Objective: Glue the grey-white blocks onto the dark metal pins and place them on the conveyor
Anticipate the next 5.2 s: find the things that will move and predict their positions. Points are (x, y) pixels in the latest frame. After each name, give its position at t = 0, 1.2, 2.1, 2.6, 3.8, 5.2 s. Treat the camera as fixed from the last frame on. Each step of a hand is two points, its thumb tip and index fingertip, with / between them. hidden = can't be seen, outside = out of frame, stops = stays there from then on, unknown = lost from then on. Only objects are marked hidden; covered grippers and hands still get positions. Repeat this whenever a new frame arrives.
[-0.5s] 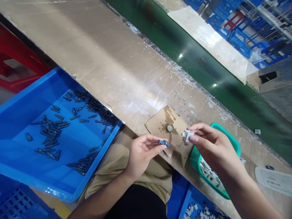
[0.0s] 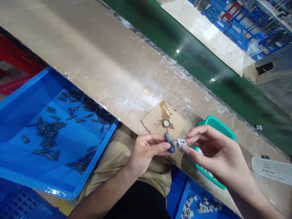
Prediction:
dark metal pin: hidden hidden hidden hidden (120, 135) (133, 145)
grey-white block: hidden hidden hidden hidden (222, 134) (168, 124)
left hand: (172, 145)/(168, 139) (98, 132)/(95, 121) (103, 137)/(105, 141) (102, 134)/(100, 133) (119, 138)/(121, 132) (132, 147)/(133, 143)
right hand: (181, 151)/(186, 137) (239, 87)/(238, 87) (210, 151)/(206, 148) (204, 144)/(201, 140) (222, 135)/(222, 125) (169, 126)/(167, 121)

